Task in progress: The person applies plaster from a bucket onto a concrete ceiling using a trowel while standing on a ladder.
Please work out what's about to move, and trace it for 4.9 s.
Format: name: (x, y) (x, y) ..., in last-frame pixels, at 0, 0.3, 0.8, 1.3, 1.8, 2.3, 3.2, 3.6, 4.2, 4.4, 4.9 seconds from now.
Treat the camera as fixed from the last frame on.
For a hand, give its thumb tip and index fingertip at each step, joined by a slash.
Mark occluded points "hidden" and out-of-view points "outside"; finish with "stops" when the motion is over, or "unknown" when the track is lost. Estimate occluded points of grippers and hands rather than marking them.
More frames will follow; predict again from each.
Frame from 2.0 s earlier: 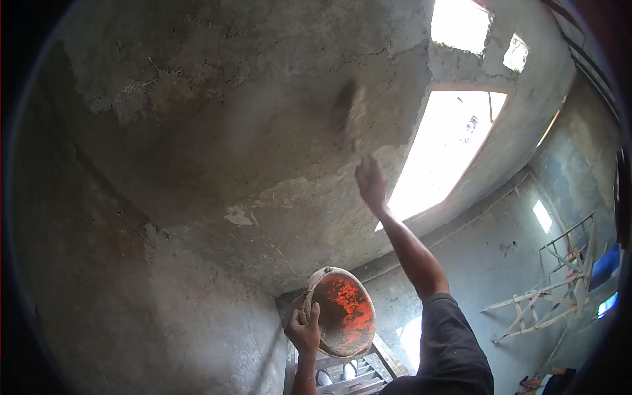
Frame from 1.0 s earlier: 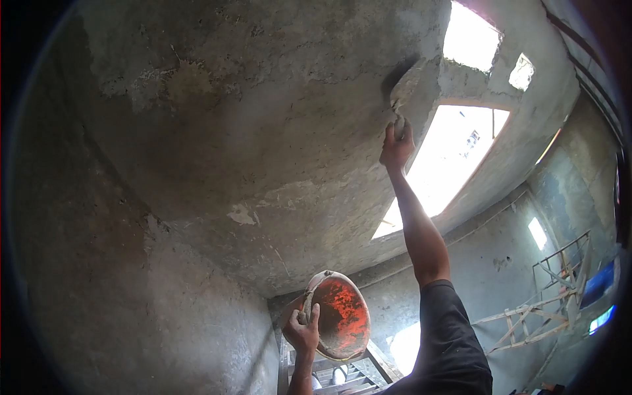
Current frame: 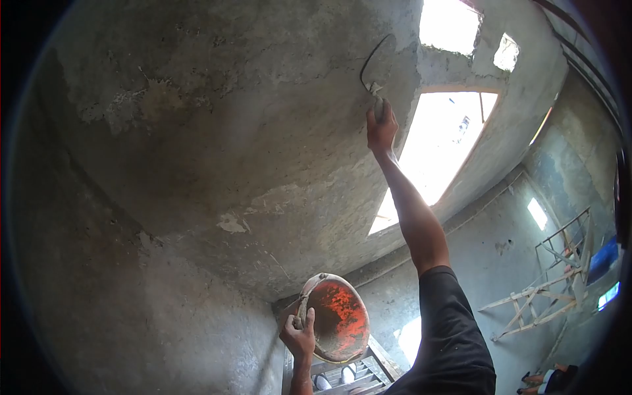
orange plaster bucket: (332, 318) (334, 318) (331, 320) (324, 368) (324, 390) (349, 386) (351, 342) (340, 309) stops
pointed metal trowel: (377, 75) (362, 121) (385, 270) (342, 351) (319, 364) (322, 374) (365, 346) (379, 242) (392, 83) (393, 75) (400, 75)
left hand: (313, 310)/(302, 326) (313, 309)/(303, 323) (310, 313)/(299, 321) (281, 368)/(274, 374) (302, 389)/outside outside (284, 340)/(290, 353) (300, 303)/(297, 316) (315, 298)/(307, 313) stops
right hand: (371, 109)/(384, 97) (367, 154)/(374, 142) (402, 302)/(407, 290) (378, 372)/(379, 356) (348, 383)/(348, 375) (352, 390)/(353, 394) (406, 376)/(400, 365) (392, 279)/(394, 270) (389, 119)/(402, 106) (386, 110)/(398, 96) (399, 106)/(410, 95)

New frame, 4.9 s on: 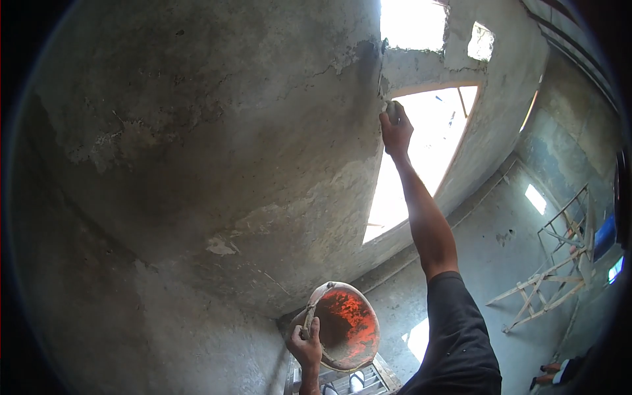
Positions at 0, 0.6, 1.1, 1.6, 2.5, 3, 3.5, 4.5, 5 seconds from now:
pointed metal trowel: (382, 81) (354, 87) (337, 136) (310, 121) (364, 89) (344, 96) (332, 139) (344, 82) (365, 85)
right hand: (384, 114)/(394, 101) (358, 133)/(367, 115) (350, 173)/(355, 158) (325, 163)/(332, 145) (361, 124)/(373, 110) (351, 138)/(359, 121) (346, 175)/(352, 159) (349, 120)/(359, 105) (361, 121)/(371, 109)

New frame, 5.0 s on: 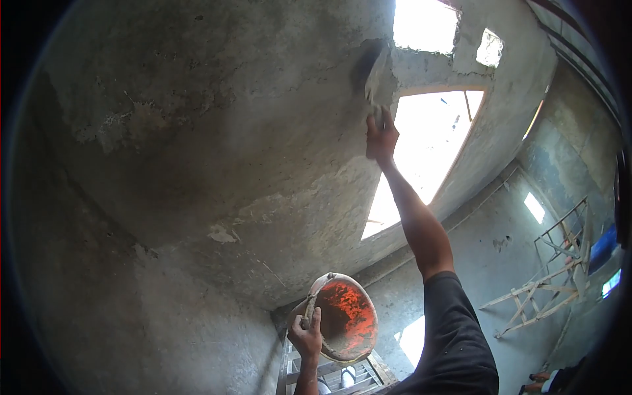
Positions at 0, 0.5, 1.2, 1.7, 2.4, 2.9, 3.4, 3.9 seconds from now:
pointed metal trowel: (376, 83) (352, 86) (378, 114) (383, 88) (373, 118) (353, 122) (364, 116) (358, 123)
right hand: (370, 117)/(381, 107) (355, 130)/(361, 114) (376, 147)/(385, 137) (384, 123)/(392, 111) (372, 147)/(381, 138) (353, 155)/(359, 145) (355, 145)/(364, 141) (352, 154)/(358, 147)

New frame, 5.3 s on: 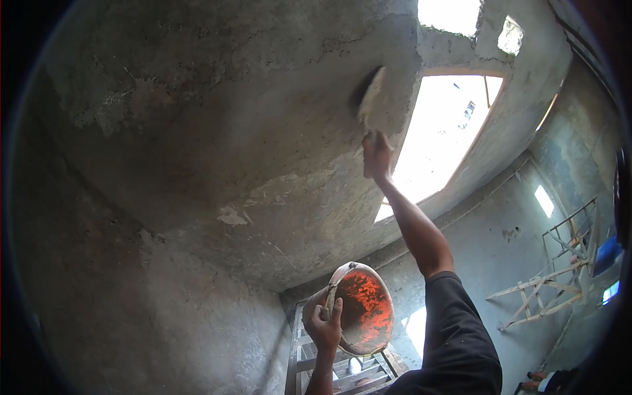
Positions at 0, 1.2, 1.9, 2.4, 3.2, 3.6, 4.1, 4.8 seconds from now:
orange plaster bucket: (353, 309) (352, 310) (351, 317) (333, 385) outside (351, 386) (359, 376) (365, 385)
pointed metal trowel: (370, 104) (367, 93) (404, 282) (353, 354) (326, 376) (331, 380) (351, 371) (360, 362)
left hand: (340, 301)/(330, 317) (339, 300)/(328, 320) (315, 312)/(312, 323) (295, 388)/outside outside outside outside outside
right hand: (368, 138)/(374, 131) (361, 131)/(369, 123) (425, 318)/(408, 326) (392, 369)/(393, 355) (357, 386)/(358, 382) outside outside (390, 385)/(394, 365)

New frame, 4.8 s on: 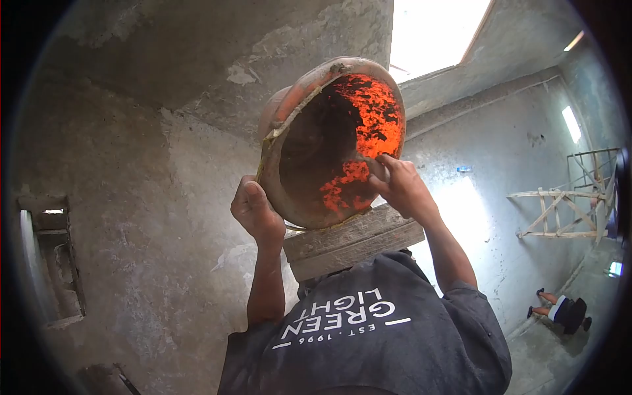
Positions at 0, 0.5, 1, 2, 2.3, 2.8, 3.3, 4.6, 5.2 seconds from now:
orange plaster bucket: (332, 143) (329, 141) (312, 129) (342, 105) (340, 104) (343, 106) (343, 106) (342, 107) (342, 112)
pointed metal trowel: (341, 146) (324, 140) (336, 153) outside outside outside outside outside outside
left hand: (244, 184)/(264, 176) (239, 164)/(254, 190) (222, 138)/(250, 146) (304, 102)/(311, 119) (306, 101)/(313, 119) (308, 102)/(315, 117) (308, 100)/(316, 116) (311, 101)/(317, 120) (313, 107)/(317, 123)
right hand: (374, 178)/(381, 160) (356, 174)/(366, 169) (387, 198)/(377, 181) outside outside outside outside outside outside

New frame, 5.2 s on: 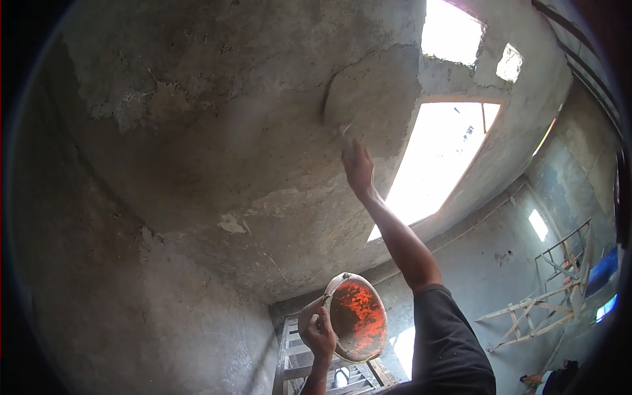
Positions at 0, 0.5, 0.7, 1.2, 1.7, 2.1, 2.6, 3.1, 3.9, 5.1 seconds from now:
orange plaster bucket: (350, 317) (348, 317) (347, 318) (346, 317) (344, 317) (341, 319) stops
pointed metal trowel: (339, 109) (347, 89) (302, 134) (326, 140) (344, 98) (342, 105) (289, 131) (326, 118) (295, 130) (325, 139)
right hand: (349, 151)/(360, 140) (351, 128)/(362, 118) (325, 173)/(329, 157) (334, 179)/(342, 165) (341, 138)/(352, 128) (342, 145)/(353, 135) (311, 171)/(314, 155) (329, 155)/(338, 144) (311, 174)/(317, 159) (333, 177)/(341, 165)

